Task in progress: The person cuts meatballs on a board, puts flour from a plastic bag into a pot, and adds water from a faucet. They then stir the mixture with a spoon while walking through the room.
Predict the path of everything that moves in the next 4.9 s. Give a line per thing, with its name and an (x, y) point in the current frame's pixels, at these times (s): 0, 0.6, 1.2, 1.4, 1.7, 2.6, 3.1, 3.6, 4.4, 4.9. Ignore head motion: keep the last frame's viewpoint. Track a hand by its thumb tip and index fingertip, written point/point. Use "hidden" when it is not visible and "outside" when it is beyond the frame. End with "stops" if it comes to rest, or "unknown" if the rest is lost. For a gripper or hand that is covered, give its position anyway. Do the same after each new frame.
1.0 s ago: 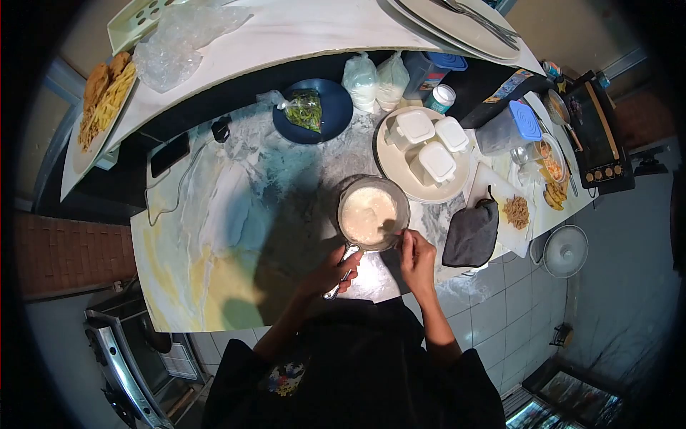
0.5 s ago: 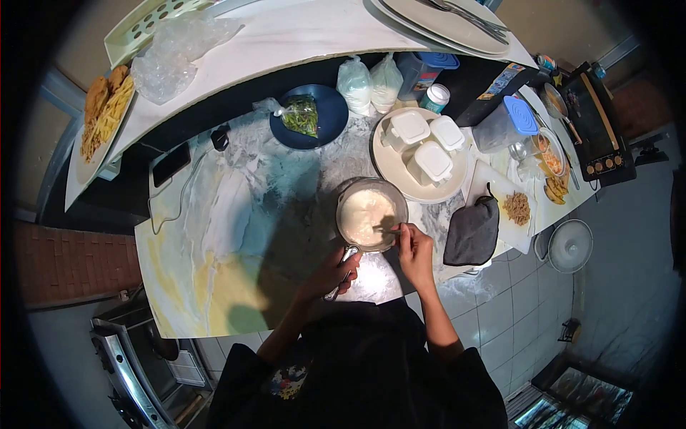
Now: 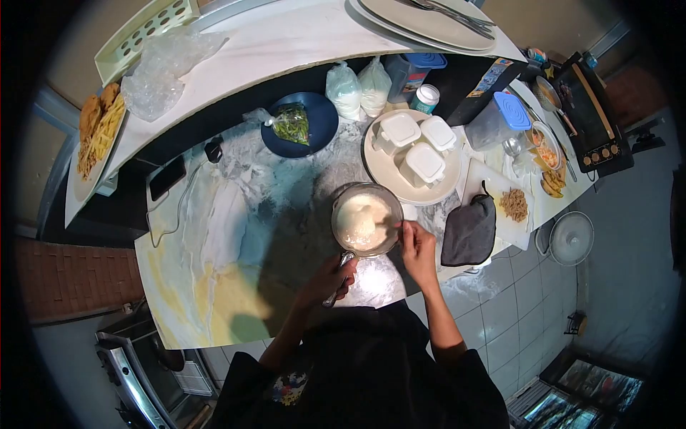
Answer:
metal saucepan with black handle: (367, 220) (369, 221) (370, 222) (371, 222) (371, 221) (375, 223) (384, 291) (430, 350) (500, 412) (519, 418)
metal spoon: (388, 225) (383, 220) (384, 224) (385, 217) (385, 222) (398, 237) (413, 311) (450, 368) outside outside
left hand: (355, 261)/(352, 272) (355, 261)/(354, 271) (358, 260)/(354, 272) (359, 261)/(355, 272) (360, 261)/(356, 272) (361, 262)/(357, 273) (350, 323)/(343, 327) (390, 375)/(380, 372) (476, 422)/(467, 419) (507, 420)/(500, 415)
right hand: (406, 223)/(399, 224) (404, 220)/(396, 224) (404, 218)/(394, 224) (404, 213)/(394, 220) (403, 213)/(394, 220) (416, 236)/(412, 238) (420, 323)/(422, 319) (458, 382)/(454, 377) outside outside

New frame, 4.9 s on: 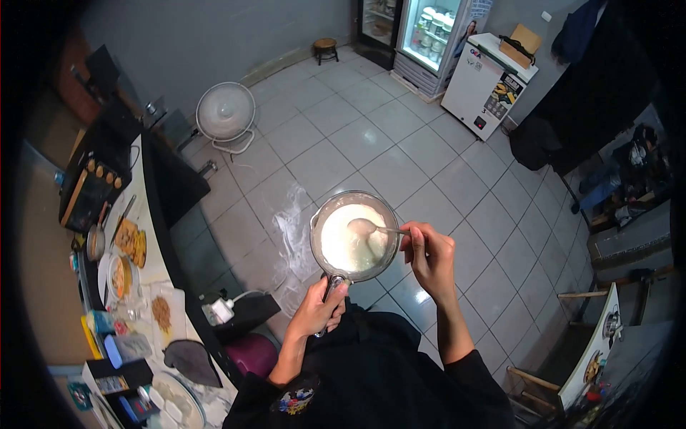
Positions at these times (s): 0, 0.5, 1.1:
metal saucepan with black handle: (355, 236) (332, 172) (358, 156)
metal spoon: (382, 230) (344, 187) (377, 147)
left hand: (346, 285)/(344, 294) (316, 212)/(315, 226) (335, 194)/(330, 207)
right hand: (413, 227)/(402, 231) (366, 180)/(358, 190) (413, 151)/(400, 154)

